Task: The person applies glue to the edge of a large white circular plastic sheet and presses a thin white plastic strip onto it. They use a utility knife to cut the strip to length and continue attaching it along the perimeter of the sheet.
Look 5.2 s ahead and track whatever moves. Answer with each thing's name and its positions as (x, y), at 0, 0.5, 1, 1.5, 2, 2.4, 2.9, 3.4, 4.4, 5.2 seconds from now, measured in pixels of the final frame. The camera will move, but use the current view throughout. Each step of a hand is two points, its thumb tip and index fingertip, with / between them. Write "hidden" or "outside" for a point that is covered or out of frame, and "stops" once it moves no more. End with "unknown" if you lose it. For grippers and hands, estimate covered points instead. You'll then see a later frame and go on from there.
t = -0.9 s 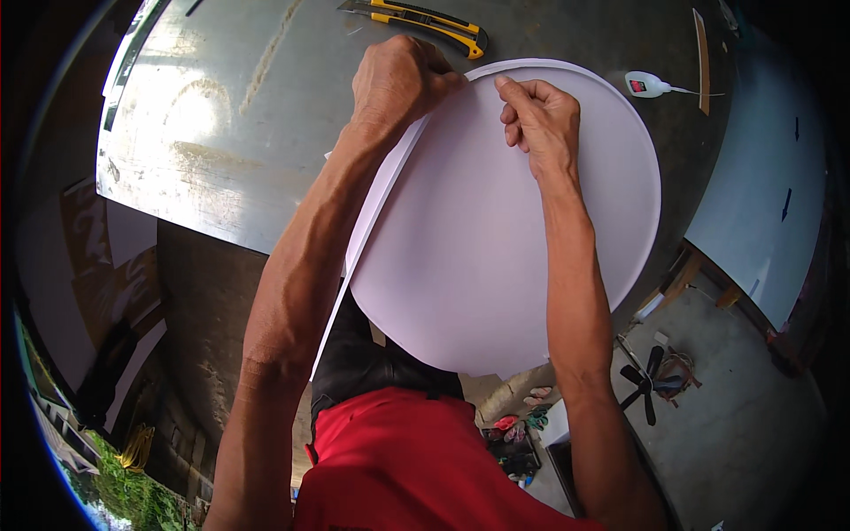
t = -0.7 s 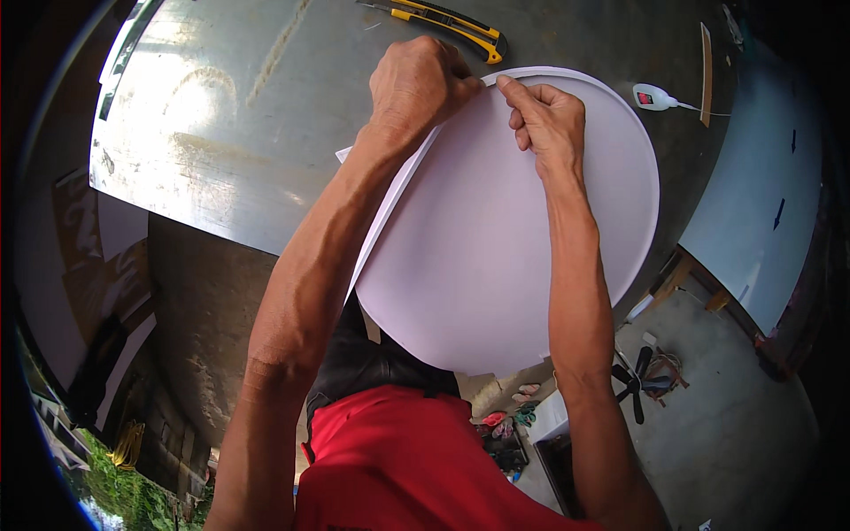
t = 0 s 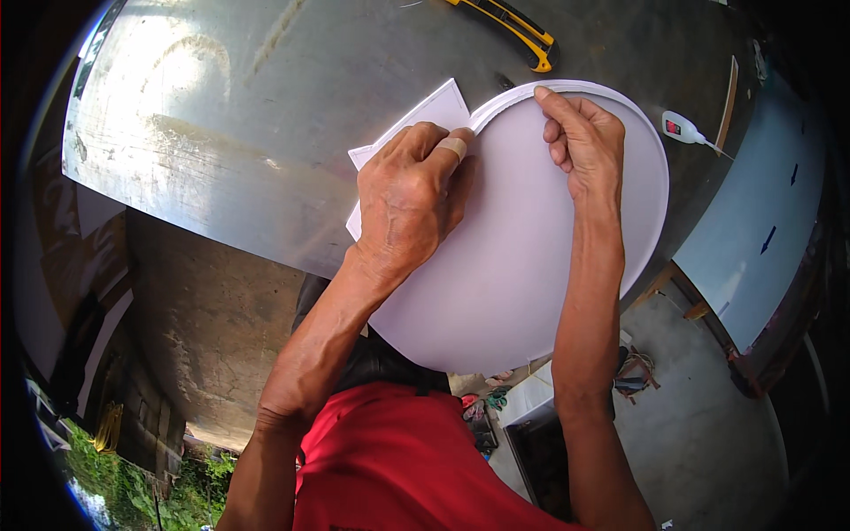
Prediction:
yellow and black utility knife: (509, 19) (509, 19) (509, 19) (509, 19) (509, 19) (509, 19) (509, 19) (509, 19) (579, 47) (506, 187)
left hand: (463, 169)/(466, 139) (455, 163)/(466, 138) (456, 157)/(462, 135) (454, 147)/(457, 127) (458, 141)/(456, 124) (456, 140)/(455, 125) stops
right hand: (536, 90)/(549, 113) (537, 90)/(549, 112) (535, 91)/(545, 117) (527, 87)/(535, 111) (528, 88)/(536, 109) (529, 88)/(536, 109) (527, 87)/(534, 109) (525, 84)/(533, 109) (534, 43)/(555, 29) (493, 206)/(514, 189)

